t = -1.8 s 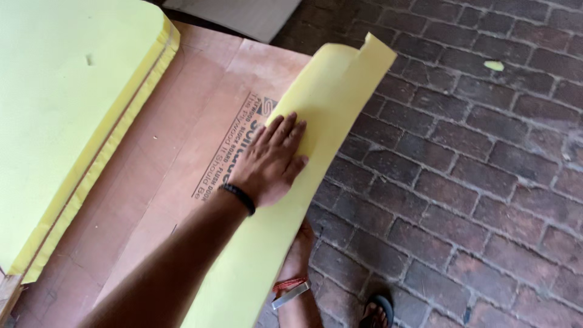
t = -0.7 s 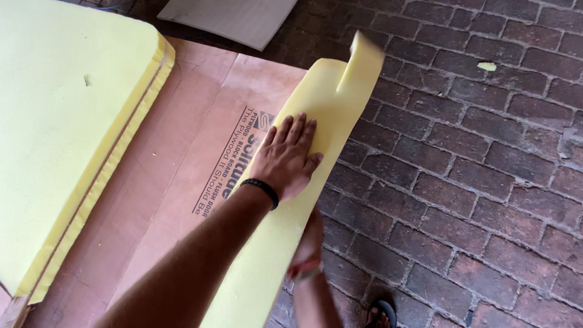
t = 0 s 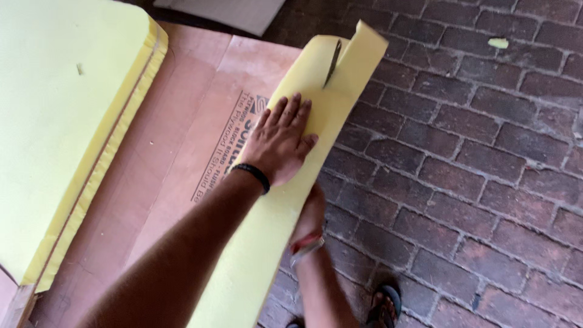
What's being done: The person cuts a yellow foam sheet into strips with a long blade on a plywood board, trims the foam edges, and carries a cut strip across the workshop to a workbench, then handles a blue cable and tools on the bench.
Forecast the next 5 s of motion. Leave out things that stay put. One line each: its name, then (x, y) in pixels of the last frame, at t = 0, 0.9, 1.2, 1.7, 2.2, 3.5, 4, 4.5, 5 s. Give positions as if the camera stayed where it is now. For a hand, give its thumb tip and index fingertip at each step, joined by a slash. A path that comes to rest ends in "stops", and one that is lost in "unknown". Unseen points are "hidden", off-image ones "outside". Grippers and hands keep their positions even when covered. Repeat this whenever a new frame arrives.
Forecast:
long metal blade: (332, 66) (308, 118) (300, 135) (288, 146) (272, 162) (232, 219) (228, 237) (215, 276) (211, 327)
left hand: (315, 134)/(304, 99) (257, 244)/(248, 195) (259, 236)/(249, 191) (235, 297)/(220, 248) (224, 302)/(212, 254) (219, 259)/(210, 214) (228, 254)/(218, 208) outside/(193, 300) outside/(191, 295)
right hand: (290, 187)/(287, 180) (248, 274)/(251, 262) (246, 282)/(249, 268) (249, 280)/(253, 261) (233, 286)/(240, 258) (237, 285)/(228, 255) (232, 313)/(232, 279) outside/(221, 314) outside

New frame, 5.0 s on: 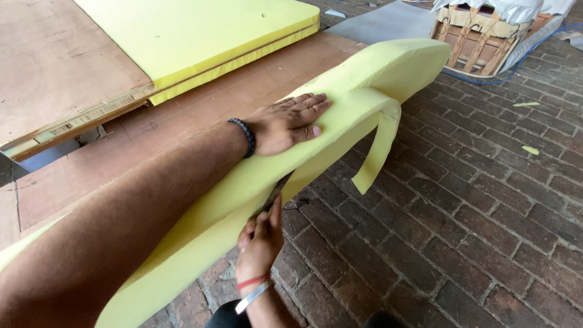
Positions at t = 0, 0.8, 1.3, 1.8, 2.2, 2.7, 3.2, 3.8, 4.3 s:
long metal blade: (281, 185) (335, 106) (323, 109) (315, 104) (310, 110) (252, 204) (247, 198) (229, 202) (214, 226)
left hand: (321, 131)/(327, 100) (276, 164)/(288, 126) (278, 158)/(288, 122) (277, 154)/(287, 120) (275, 154)/(285, 119) (206, 195)/(221, 146) (184, 202)/(190, 154) (185, 195)/(187, 145) (215, 205)/(224, 150)
right hand: (265, 216)/(276, 198) (264, 207)/(280, 186) (249, 215)/(263, 191) (245, 212)/(260, 187) (232, 231)/(248, 204) (223, 261)/(217, 259) (206, 272)/(201, 274) (186, 260)/(180, 259) (189, 255)/(212, 224)

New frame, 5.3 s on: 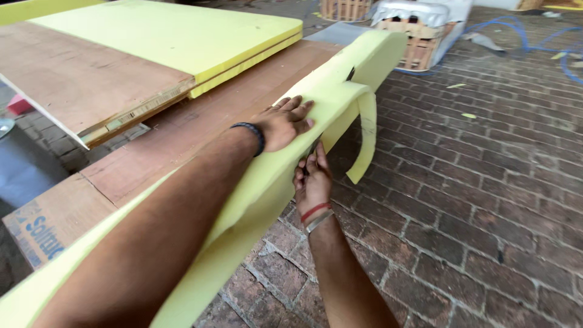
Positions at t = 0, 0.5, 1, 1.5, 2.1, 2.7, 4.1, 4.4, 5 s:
long metal blade: (314, 146) (304, 144) (290, 161) (284, 165) (275, 175) (263, 190) (279, 232) (274, 232) (268, 192)
left hand: (312, 122)/(309, 100) (300, 122)/(300, 102) (303, 121)/(301, 100) (307, 116)/(304, 96) (262, 163)/(266, 132) (268, 161)/(272, 130) (272, 155)/(273, 126) stops
right hand: (311, 153)/(314, 136) (291, 175)/(298, 156) (278, 193)/(284, 174) (270, 202)/(278, 179) (259, 213)/(267, 191) (249, 225)/(258, 200) (277, 310)/(263, 301) (260, 304)/(253, 300) (252, 231)/(235, 237)

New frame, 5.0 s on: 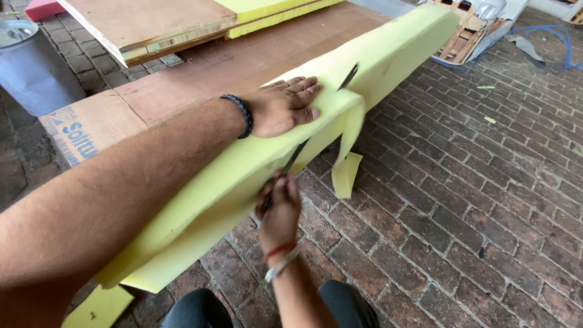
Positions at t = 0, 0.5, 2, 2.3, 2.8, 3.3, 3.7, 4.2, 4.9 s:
long metal blade: (302, 148) (275, 168) (263, 163) (253, 171) (245, 164) (213, 193) (207, 199) (209, 153) (188, 164)
long thin yellow foam strip: (346, 146) (346, 146) (346, 146) (346, 146) (346, 146) (253, 251) (247, 264) (232, 291) (214, 318)
left hand: (319, 111)/(318, 83) (321, 114)/(319, 84) (216, 217)/(224, 149) (135, 269)/(127, 247) (112, 273)/(103, 256) (110, 261)/(101, 247) (111, 259)/(104, 242) (110, 259)/(101, 242) (106, 261)/(94, 246)
right hand: (281, 181)/(265, 182) (256, 200)/(241, 204) (222, 223)/(213, 225) (211, 235)/(203, 238) (201, 229)/(193, 232) (185, 249)/(180, 248) (181, 252)/(177, 250) (184, 253)/(180, 251) (182, 257)/(181, 256)

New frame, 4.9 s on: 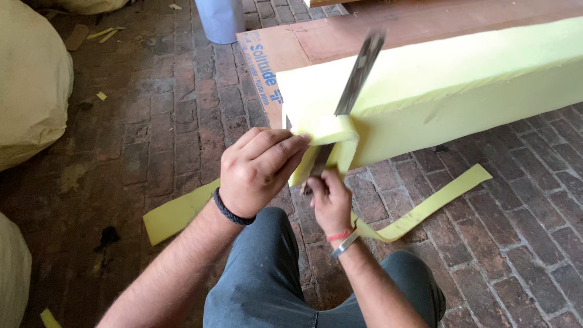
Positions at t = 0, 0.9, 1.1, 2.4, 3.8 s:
long metal blade: (344, 109) (305, 154) (278, 168) (387, 184) outside
long thin yellow foam strip: (369, 232) (352, 231) (352, 227) (280, 129) (280, 129)
left hand: (300, 152)/(304, 136) (293, 162)/(298, 146) (284, 185)/(293, 169) (316, 153)/(299, 84) (456, 147)/(485, 74)
right hand: (309, 185)/(308, 184) (297, 201)/(301, 195) (304, 217)/(308, 211) (372, 222)/(370, 219) (538, 48)/(546, 39)

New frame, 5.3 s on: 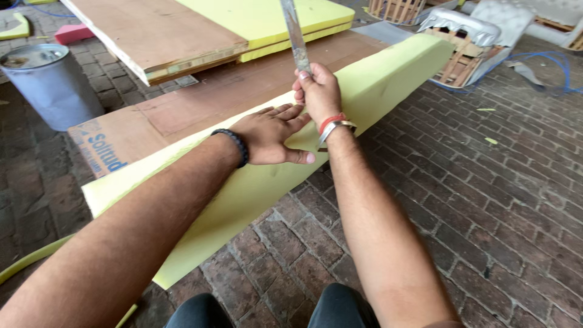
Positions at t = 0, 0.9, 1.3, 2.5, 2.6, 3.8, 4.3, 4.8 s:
long metal blade: (295, 36) (296, 39) (292, 34) (282, 73) (278, 74) (218, 137) (178, 212) hidden
left hand: (313, 160)/(310, 112) (309, 164)/(308, 117) (307, 161)/(307, 114) (309, 173)/(298, 124) (308, 177)/(297, 129) (296, 168)/(299, 144) (148, 219)/(90, 265) (120, 230)/(60, 284)
right hand: (301, 70)/(295, 71) (300, 72)/(296, 75) (298, 72)/(294, 74) (287, 89)/(285, 91) (286, 93)/(284, 95) (274, 145)/(268, 149) (233, 181)/(217, 195) (221, 214)/(211, 232)

